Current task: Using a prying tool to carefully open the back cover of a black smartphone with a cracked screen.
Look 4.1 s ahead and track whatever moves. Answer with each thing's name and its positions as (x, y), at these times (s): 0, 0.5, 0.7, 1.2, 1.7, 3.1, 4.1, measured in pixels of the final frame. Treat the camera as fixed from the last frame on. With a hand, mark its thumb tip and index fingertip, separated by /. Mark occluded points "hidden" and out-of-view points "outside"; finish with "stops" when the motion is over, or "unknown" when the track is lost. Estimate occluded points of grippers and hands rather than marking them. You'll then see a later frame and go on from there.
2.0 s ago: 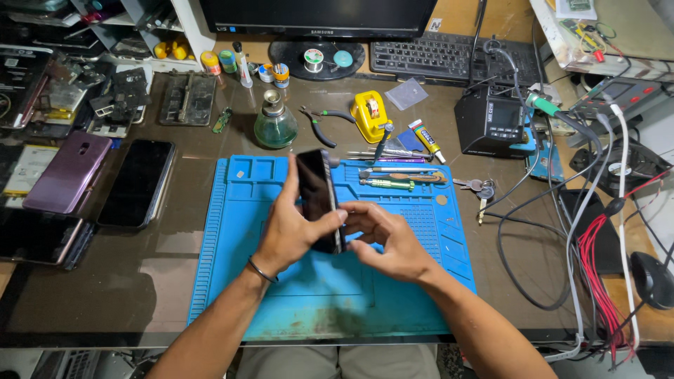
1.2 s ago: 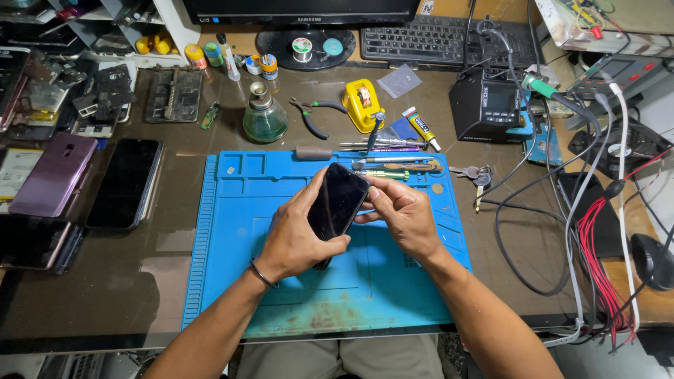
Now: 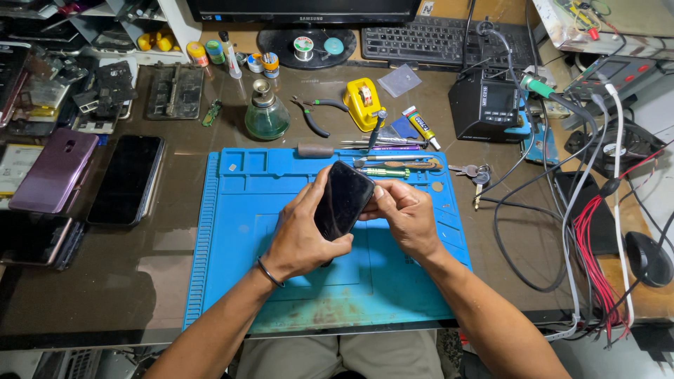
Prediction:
left hand: (352, 236)/(334, 159) (339, 238)/(332, 160) (338, 237)/(332, 160) (340, 237)/(333, 160) (319, 241)/(335, 163) (358, 223)/(323, 160) (347, 234)/(331, 161)
right hand: (378, 189)/(363, 184) (376, 191)/(363, 196) (375, 192)/(362, 199) (375, 192)/(364, 200) (366, 204)/(360, 215) (354, 203)/(350, 169) (373, 183)/(366, 162)

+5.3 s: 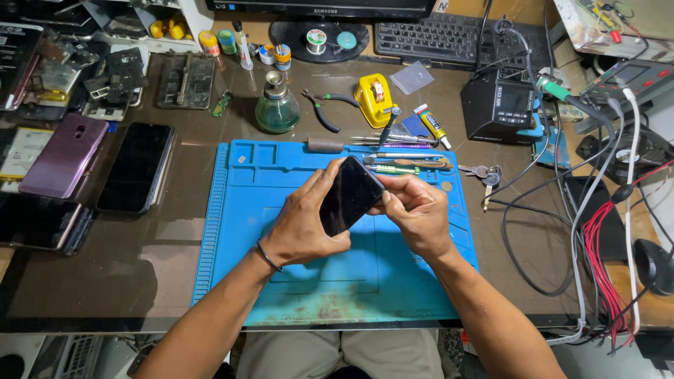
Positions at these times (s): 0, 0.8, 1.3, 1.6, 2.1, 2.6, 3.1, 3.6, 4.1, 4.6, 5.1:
black smartphone: (348, 198) (339, 208) (341, 209) (340, 210) (342, 207) (348, 201) (355, 199) (357, 200) (357, 202) (355, 203) (362, 200)
left hand: (344, 233)/(345, 156) (318, 235)/(352, 165) (319, 237)/(357, 167) (320, 238)/(360, 168) (346, 240)/(349, 162) (338, 226)/(354, 173) (348, 217)/(357, 185) (350, 220)/(351, 192) (346, 216)/(349, 190) (341, 218)/(345, 196) (348, 218)/(356, 191)
right hand: (385, 193)/(377, 177) (377, 216)/(367, 197) (377, 219)/(367, 199) (375, 211)/(367, 199) (364, 204)/(362, 156) (362, 205)/(362, 162) (358, 204)/(358, 166) (359, 207)/(358, 168) (358, 204)/(356, 170) (356, 206)/(353, 170) (364, 210)/(366, 160)

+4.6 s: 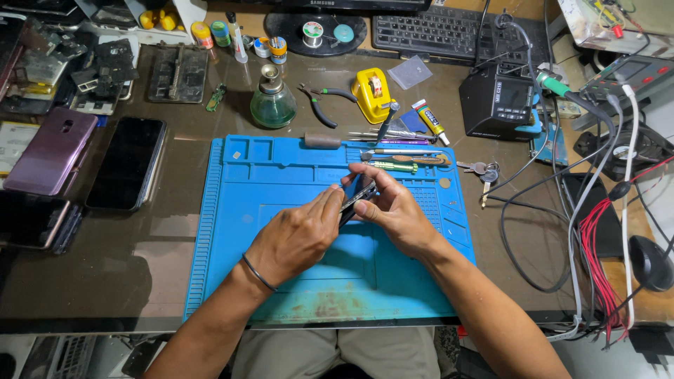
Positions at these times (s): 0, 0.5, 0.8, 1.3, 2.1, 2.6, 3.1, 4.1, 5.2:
black smartphone: (354, 200) (361, 197) (350, 201) (353, 207) (345, 212) (350, 213) (348, 211) (345, 213) (351, 194)
left hand: (339, 215)/(343, 193) (347, 215)/(354, 188) (350, 224)/(339, 181) (331, 241)/(328, 190) (328, 231)/(308, 193) (332, 252)/(325, 196) (318, 241)/(321, 192) (318, 246)/(316, 201) (380, 238)/(320, 182)
right hand: (354, 203)/(351, 167) (363, 207)/(365, 156) (365, 217)/(366, 158) (370, 231)/(367, 167) (376, 232)/(368, 178) (375, 235)/(367, 179) (378, 237)/(367, 177) (373, 230)/(365, 176) (360, 199)/(374, 170)

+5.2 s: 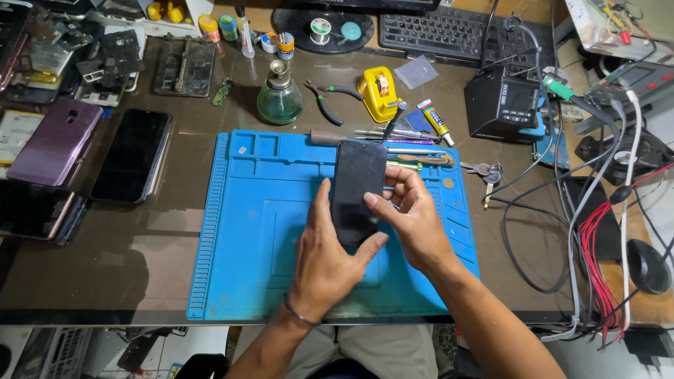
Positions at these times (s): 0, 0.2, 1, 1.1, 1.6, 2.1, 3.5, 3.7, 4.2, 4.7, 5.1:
black smartphone: (357, 192) (365, 221) (360, 232) (361, 232) (367, 228) (360, 229) (345, 229) (343, 229) (344, 228) (342, 225) (354, 218)
left hand: (386, 236)/(327, 179) (358, 221)/(341, 196) (318, 203)/(333, 190) (322, 203)/(337, 182) (333, 208)/(345, 180) (319, 207)/(337, 180) (298, 206)/(330, 186) (297, 206)/(328, 185) (296, 205)/(328, 192) (296, 202)/(329, 189) (308, 200)/(329, 178)
right hand: (366, 197)/(380, 169) (362, 225)/(376, 188) (362, 272)/(366, 203) (364, 271)/(370, 201) (364, 267)/(376, 193) (359, 267)/(362, 190) (340, 255)/(352, 197) (337, 253)/(352, 196) (343, 253)/(354, 195) (339, 248)/(354, 193) (348, 239)/(366, 185)

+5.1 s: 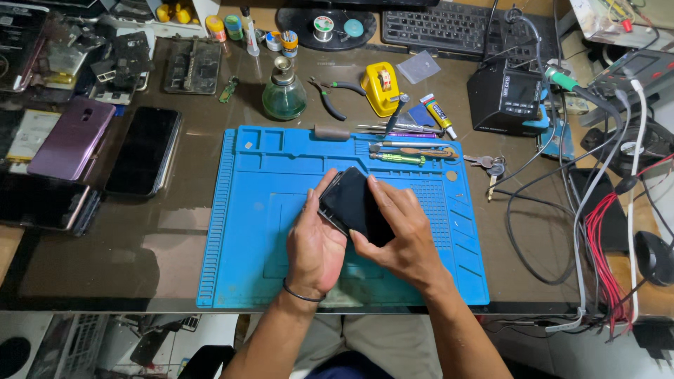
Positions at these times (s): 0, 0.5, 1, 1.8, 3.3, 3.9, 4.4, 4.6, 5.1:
black smartphone: (357, 208) (363, 206) (357, 211) (359, 211) (438, 214) stops
small white and pink SIM card: hidden hidden hidden (330, 213) (308, 226) (304, 230) (320, 225) (326, 223) (342, 218)
left hand: (312, 191)/(333, 171) (321, 209)/(317, 195) (323, 209)/(331, 222) (313, 222)/(318, 223) (308, 233)/(301, 226) (297, 227)/(299, 226) (302, 238)/(295, 238) (308, 233)/(304, 232) (313, 227)/(316, 221)
right hand: (352, 229)/(369, 175) (357, 226)/(375, 178) (351, 230)/(361, 187) (358, 228)/(370, 185) (427, 227)/(448, 196) stops

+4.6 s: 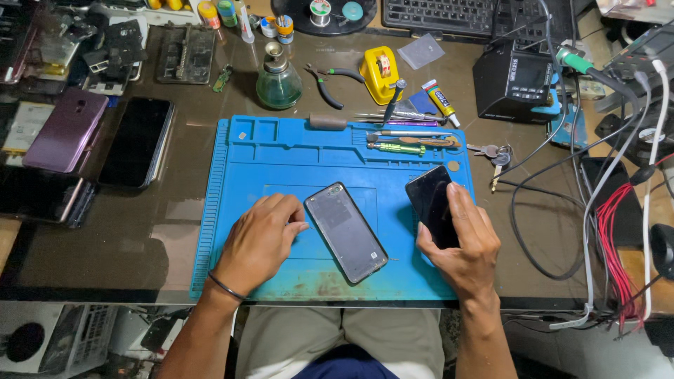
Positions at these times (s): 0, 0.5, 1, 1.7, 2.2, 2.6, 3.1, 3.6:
black smartphone: (435, 206) (437, 207) (435, 208) (439, 210) (454, 209) stops
small white and pink SIM card: (320, 215) (336, 210) stops
left hand: (301, 226)/(297, 225) (306, 219)/(309, 213) (293, 250)/(285, 222) (291, 245)/(285, 240) (392, 255)/(387, 247) (391, 262)/(387, 261) (349, 216)/(341, 216) (308, 233)/(305, 226)
right hand: (424, 221)/(449, 186) (424, 221)/(450, 187) (424, 222)/(449, 187) (424, 224)/(458, 189) (437, 223)/(478, 188) stops

